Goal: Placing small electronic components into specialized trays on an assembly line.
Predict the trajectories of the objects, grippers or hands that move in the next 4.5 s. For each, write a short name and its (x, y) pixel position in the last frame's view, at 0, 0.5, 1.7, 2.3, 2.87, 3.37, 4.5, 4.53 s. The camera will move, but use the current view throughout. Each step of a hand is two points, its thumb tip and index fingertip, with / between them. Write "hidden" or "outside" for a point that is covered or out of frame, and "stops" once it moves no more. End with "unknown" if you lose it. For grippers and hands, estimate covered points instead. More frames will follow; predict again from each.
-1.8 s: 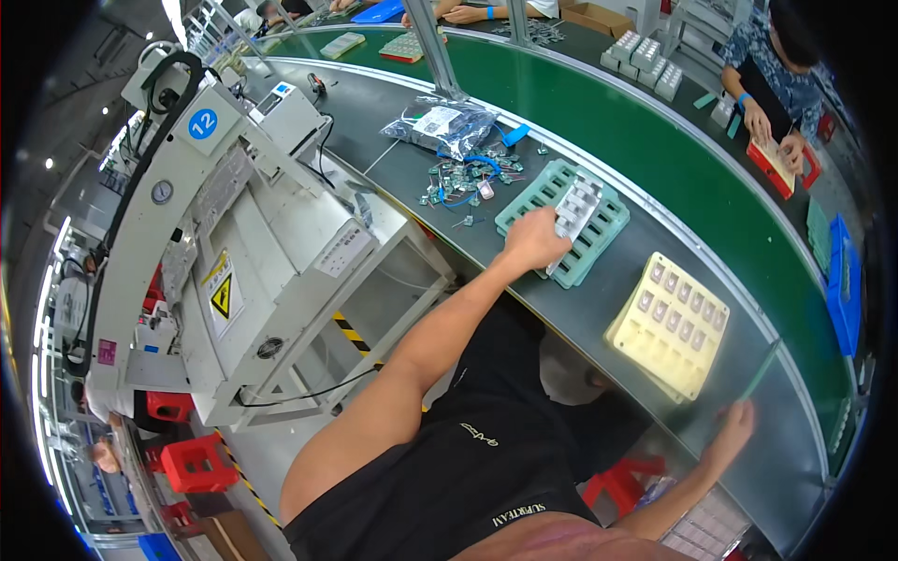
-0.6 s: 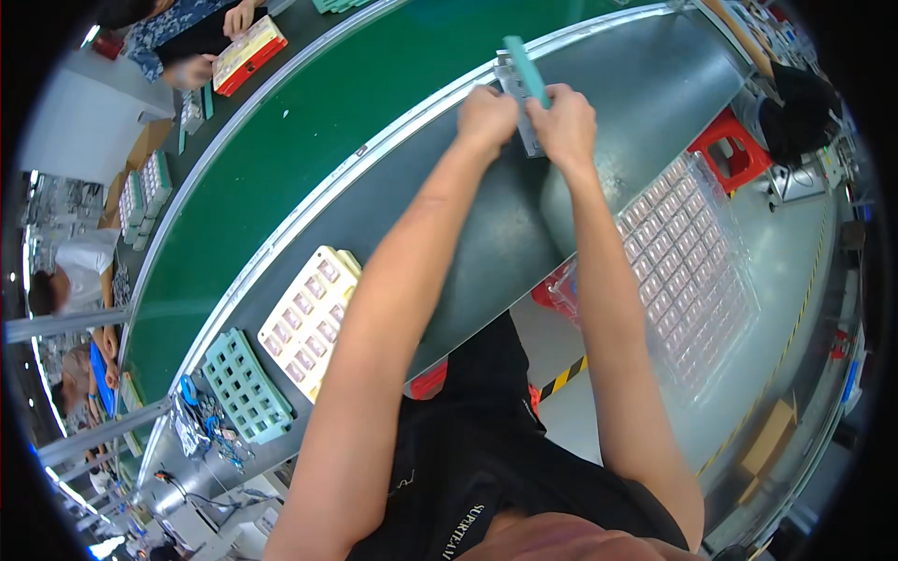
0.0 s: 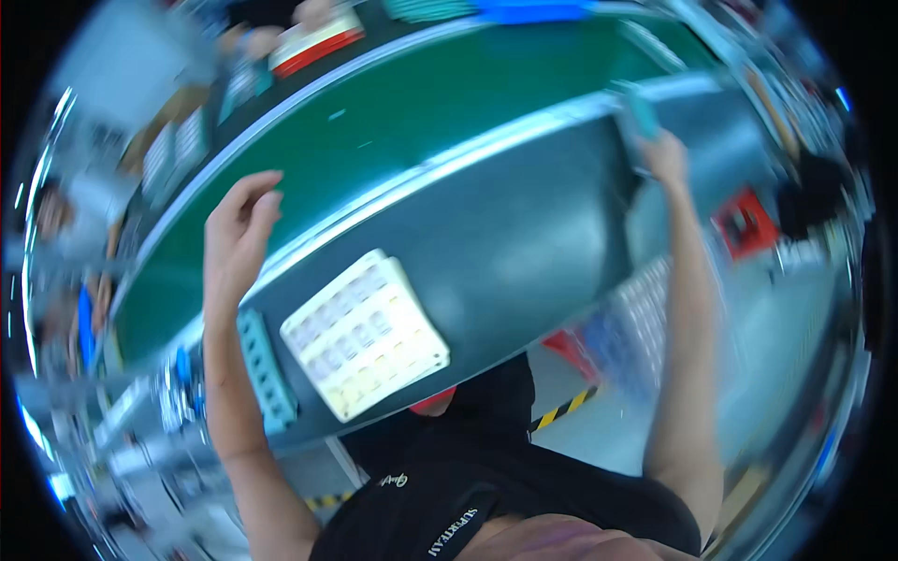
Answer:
silver metal fixture bar: (634, 132) (686, 118) (670, 117) stops
narrow green strips: (643, 115) (683, 101) (678, 118) stops
left hand: (277, 193)/(283, 175) (269, 315)/(273, 303) (306, 337)/(294, 305) (256, 441)/(248, 422) (272, 448)/(265, 439) (274, 445)/(265, 438) (360, 428)/(355, 418) (389, 423)/(387, 413)
right hand: (642, 141)/(651, 144) (684, 116)/(693, 119) (450, 304)/(453, 272) (294, 206)/(292, 184) (203, 146)/(229, 121) (257, 133)/(273, 111) (516, 297)/(554, 279) (514, 297)/(552, 280)

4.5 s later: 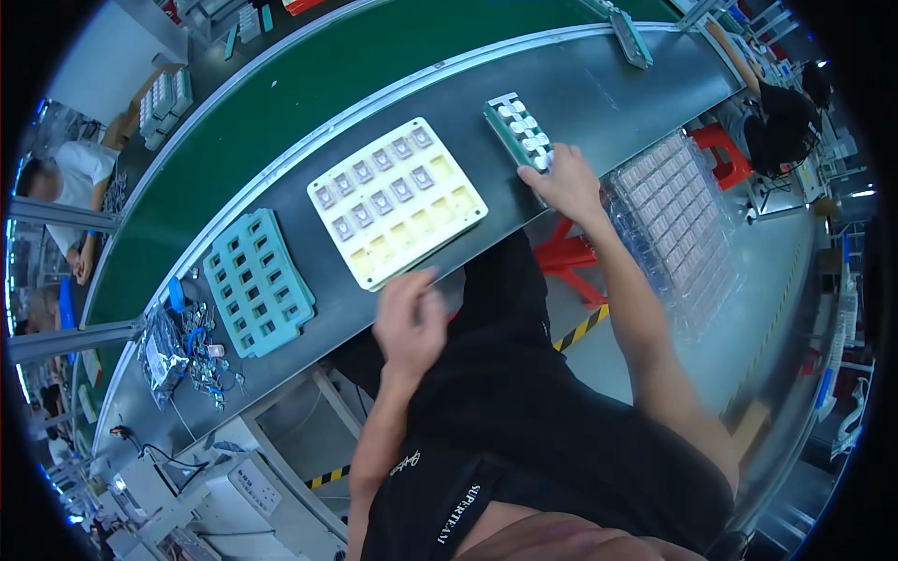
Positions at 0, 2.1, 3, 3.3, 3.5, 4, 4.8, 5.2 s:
narrow green strips: (512, 140) (586, 108) (572, 125) (564, 134) stops
small pink component: hidden hidden (439, 112) (353, 228) (354, 233) (357, 243) (362, 259) (362, 259)
small pink component: hidden hidden (515, 96) (454, 148) (443, 156) (443, 159) (449, 157) (441, 161)
left hand: (428, 290)/(427, 272) (530, 133)/(520, 122) (428, 108)/(428, 100) (339, 226)/(343, 217) (354, 243)/(354, 237) (360, 248)/(358, 241) (369, 268)/(352, 238) (477, 198)/(470, 182)
right hand: (527, 168)/(555, 156) (589, 124)/(589, 109) (519, 94)/(508, 84) (446, 149)/(449, 143) (443, 142)/(440, 138) (453, 151)/(444, 134) (456, 167)/(444, 142) (535, 122)/(538, 117)

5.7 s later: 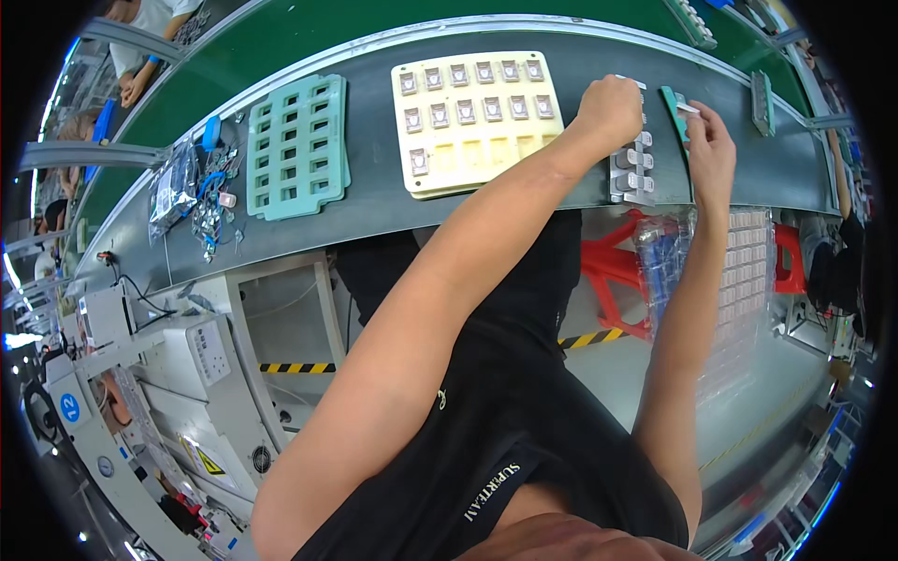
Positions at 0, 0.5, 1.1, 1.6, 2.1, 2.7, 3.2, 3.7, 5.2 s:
small pink component: (688, 108) (515, 139) (494, 146) (478, 153) stops
small pink component: hidden (460, 130) (454, 144) (449, 156) stops
small pink component: hidden hidden hidden hidden (672, 130) (529, 146) stops
small pink component: hidden hidden hidden hidden hidden hidden hidden (665, 158) (560, 146)
left hand: (632, 114)/(623, 109) (463, 122)/(470, 111) (451, 145)/(455, 141) (610, 152)/(606, 141) (617, 122)/(616, 113) (504, 141)/(509, 138) (504, 141)/(506, 134) (496, 157)/(493, 130) (320, 196)/(316, 188)
right hand: (692, 113)/(689, 104) (523, 134)/(526, 125) (483, 143)/(487, 139) (660, 139)/(660, 139) (679, 133)/(674, 117) (535, 133)/(536, 131) (563, 130)/(566, 125) (674, 151)/(670, 149) (586, 134)/(588, 124)

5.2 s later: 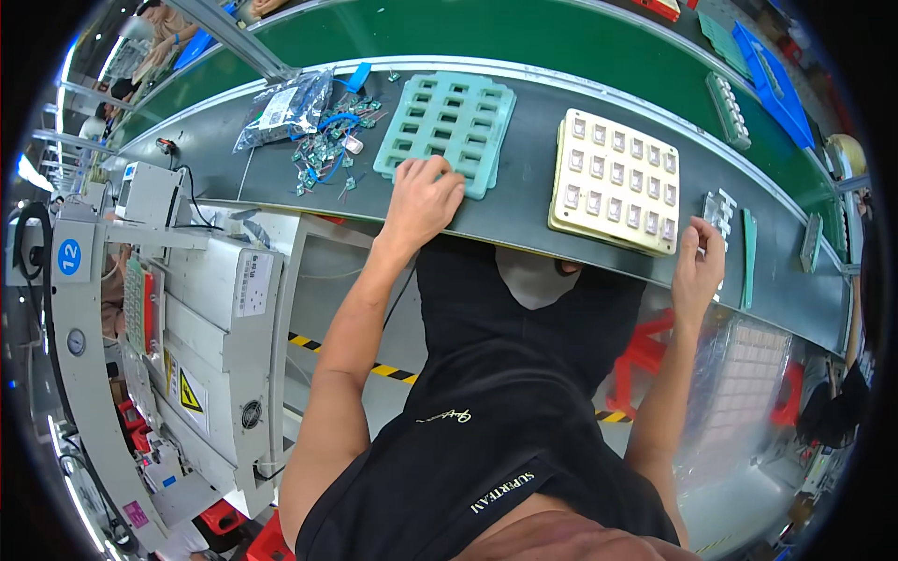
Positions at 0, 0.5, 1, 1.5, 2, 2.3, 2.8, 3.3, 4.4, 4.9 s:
cream component tray: (617, 180) (617, 180) (617, 180) (617, 180) (617, 180) (617, 180) (617, 180) (617, 180) (620, 192) (649, 160)
green slotted cover plate: (446, 132) (445, 131) (427, 102) (411, 72) (609, 157) (631, 181) (621, 176) (613, 178) (617, 186) (648, 155)
small pink component: (572, 196) (572, 196) (572, 196) (572, 196) (572, 196) (572, 196) (572, 196) (572, 196) (569, 197) (597, 146)
small pink component: (671, 195) (671, 195) (671, 195) (671, 195) (671, 195) (671, 195) (671, 195) (671, 195) (676, 204) (706, 179)
small pink component: (615, 209) (615, 209) (615, 209) (615, 209) (615, 209) (615, 209) (615, 209) (615, 209) (614, 214) (645, 173)
small pink component: (593, 203) (593, 203) (593, 203) (593, 203) (593, 203) (593, 203) (593, 203) (593, 203) (592, 206) (621, 160)
small pink component: (651, 222) (651, 222) (651, 222) (651, 222) (651, 222) (651, 222) (651, 222) (651, 222) (656, 231) (685, 202)
small pink component: (633, 216) (633, 216) (633, 216) (633, 216) (633, 216) (633, 216) (633, 216) (633, 216) (635, 222) (666, 188)
small pink component: (668, 229) (668, 229) (668, 229) (668, 229) (668, 229) (668, 229) (668, 229) (668, 229) (674, 240) (703, 215)
left hand: (456, 185)/(456, 177) (453, 200)/(461, 181) (443, 108)/(455, 90) outside (546, 101)/(539, 69) (555, 162)/(556, 145) (558, 158)/(562, 143) (554, 158)/(554, 142) (557, 160)/(564, 168) (551, 115)/(567, 121)
right hand: (692, 228)/(693, 220) (672, 240)/(674, 230) (640, 244)/(642, 232) (457, 201)/(501, 120) (693, 221)/(682, 192) (710, 223)/(706, 193) (689, 214)/(685, 193) (682, 214)/(678, 196) (685, 226)/(672, 217) (713, 212)/(701, 193)

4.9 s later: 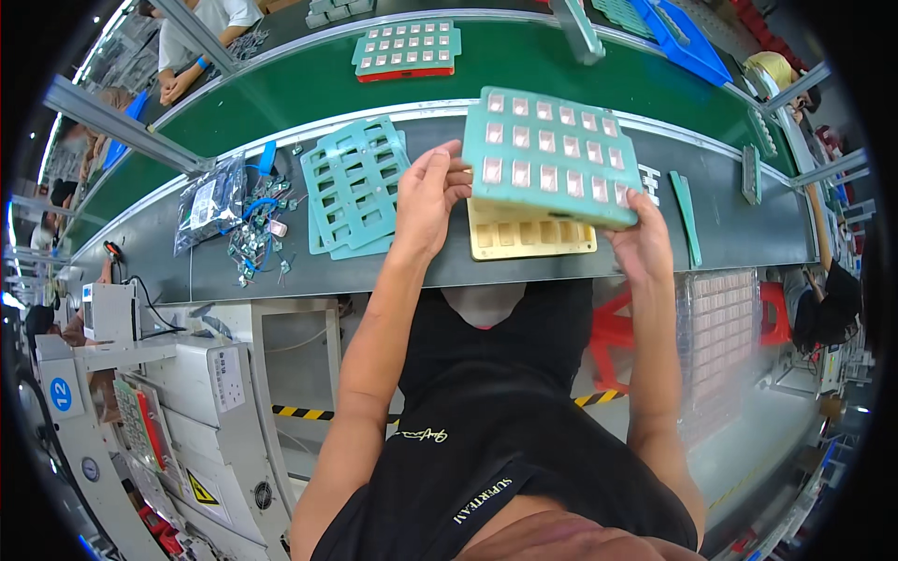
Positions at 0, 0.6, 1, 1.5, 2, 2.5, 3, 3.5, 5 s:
cream component tray: (553, 160) (527, 50) (529, 55) (450, 60) stops
green slotted cover plate: (551, 154) (523, 41) (531, 46) (452, 53) stops
small pink component: (492, 170) (491, 61) (485, 64) hidden hidden hidden hidden hidden hidden
small pink component: (616, 158) (573, 51) (559, 59) hidden hidden hidden hidden hidden hidden
small pink component: (549, 178) (523, 62) (516, 69) hidden hidden hidden hidden hidden hidden
small pink component: (521, 174) (507, 62) (501, 66) hidden hidden hidden hidden hidden hidden
small pink component: (599, 189) (558, 67) (548, 74) hidden hidden hidden hidden hidden hidden
small pink component: (575, 184) (541, 65) (532, 71) hidden hidden hidden hidden hidden hidden
small pink component: (622, 195) (575, 69) (562, 77) hidden hidden hidden hidden hidden hidden
small pink component: hidden hidden hidden hidden (652, 251) (688, 238) (601, 196) (496, 159) (488, 165)
small pink component: hidden hidden hidden hidden hidden hidden (501, 165) hidden (467, 166)
left hand: (442, 153)/(461, 151) (390, 249)/(390, 232) (381, 257)/(381, 238) (382, 246)/(382, 227) (568, 247)/(580, 237) (647, 239)/(647, 234) (499, 165)/(504, 157) (480, 153)/(483, 148) (639, 247)/(630, 240)
right hand: (630, 189)/(614, 174) (581, 65)/(575, 63) (574, 53)/(572, 67) (668, 188)/(666, 180) (656, 254)/(655, 246) (698, 243)/(694, 232) (591, 187)/(588, 171) (501, 152)/(499, 147) (660, 261)/(655, 249)

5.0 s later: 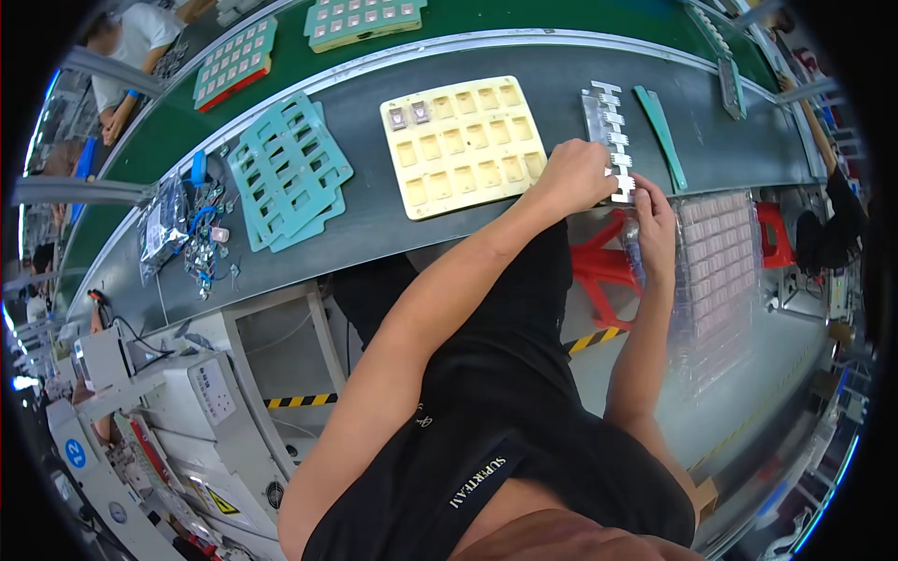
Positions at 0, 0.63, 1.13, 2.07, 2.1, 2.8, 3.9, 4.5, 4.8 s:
silver metal fixture bar: (609, 142) (609, 142) (619, 138) (717, 98) (717, 98) (725, 90) stops
narrow green strips: (662, 137) (662, 137) (662, 137) (662, 137) (662, 137) (662, 137) (664, 139) (669, 137) (681, 130)
small pink component: (612, 171) (525, 134) (447, 111) hidden hidden hidden (451, 107) stops
left hand: (611, 177)/(601, 169) (441, 96)/(443, 95) (449, 115)/(446, 86) (435, 121)/(441, 98) (435, 120)/(440, 97) (431, 124)/(432, 95) (400, 130)/(395, 107) (437, 115)/(432, 105) (408, 129)/(402, 92)
right hand: (639, 190)/(632, 177) (629, 181)/(637, 167) (608, 166)/(632, 152) (709, 107)/(718, 107) (711, 106)/(719, 105) (721, 100)/(723, 98) (667, 173)/(678, 164) (676, 173)/(686, 164) (695, 162)/(700, 152)

